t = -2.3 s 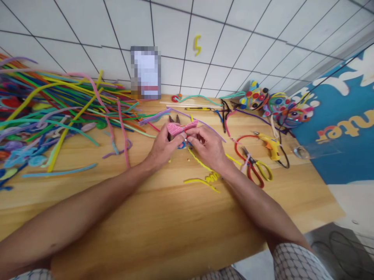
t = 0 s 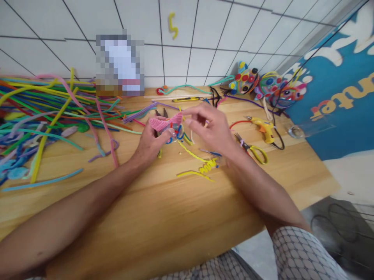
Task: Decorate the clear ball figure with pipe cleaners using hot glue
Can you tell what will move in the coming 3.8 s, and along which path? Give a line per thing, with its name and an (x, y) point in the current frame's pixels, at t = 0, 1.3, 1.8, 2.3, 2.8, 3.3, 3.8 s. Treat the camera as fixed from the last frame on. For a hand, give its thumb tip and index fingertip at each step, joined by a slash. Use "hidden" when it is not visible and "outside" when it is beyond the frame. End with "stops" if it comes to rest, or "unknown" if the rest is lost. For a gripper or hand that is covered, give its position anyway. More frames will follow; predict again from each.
yellow hot glue gun: (265, 129) (306, 103) (291, 100) (276, 97) (210, 118) (210, 121) (207, 122)
right hand: (183, 118)/(180, 116) (284, 120)/(291, 120) unknown

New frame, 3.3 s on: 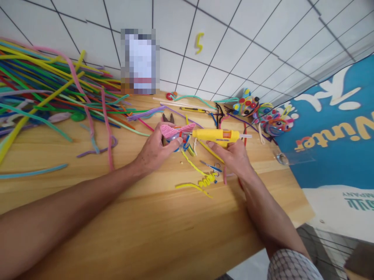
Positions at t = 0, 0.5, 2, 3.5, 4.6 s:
right hand: (206, 142)/(203, 138) (204, 144)/(204, 141) (207, 144)/(206, 147) (209, 146)/(210, 147) (209, 146)/(213, 151)

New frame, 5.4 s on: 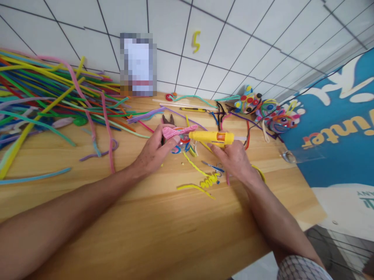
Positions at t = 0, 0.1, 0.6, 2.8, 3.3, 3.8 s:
yellow hot glue gun: (213, 138) (213, 138) (215, 140) (273, 146) (275, 147) (276, 151)
right hand: (210, 143)/(209, 145) (209, 144)/(210, 145) (213, 147)/(218, 154) (261, 148)/(267, 154) (266, 148)/(269, 150) (265, 152)/(270, 148)

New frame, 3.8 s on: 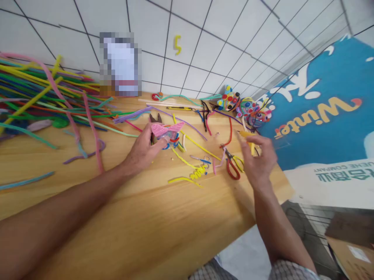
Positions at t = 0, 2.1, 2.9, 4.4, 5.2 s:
right hand: (242, 143)/(246, 139) (177, 141)/(177, 146) (174, 142)/(170, 135) stops

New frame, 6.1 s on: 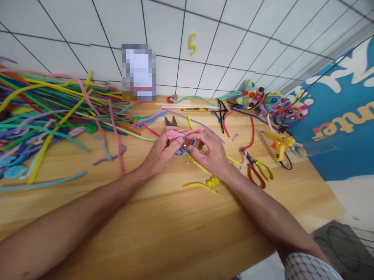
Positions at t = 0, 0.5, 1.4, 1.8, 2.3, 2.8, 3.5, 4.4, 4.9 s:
right hand: (189, 145)/(186, 140) (189, 146)/(185, 141) (191, 145)/(185, 140) (191, 145)/(188, 138) (190, 147)/(186, 142) (191, 147)/(187, 142) (191, 147)/(188, 144) (192, 147)/(187, 143) (194, 143)/(194, 137)

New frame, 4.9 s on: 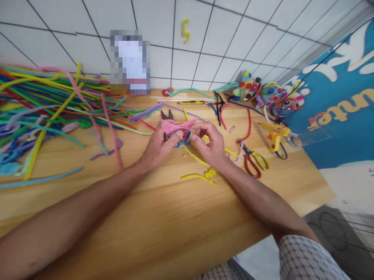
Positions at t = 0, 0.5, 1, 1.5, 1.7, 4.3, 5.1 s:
left hand: (181, 132)/(177, 125) (180, 133)/(177, 127) (178, 134)/(176, 123) (184, 136)/(178, 123) (185, 136)/(177, 122) (169, 130)/(172, 124) (168, 135)/(172, 108)

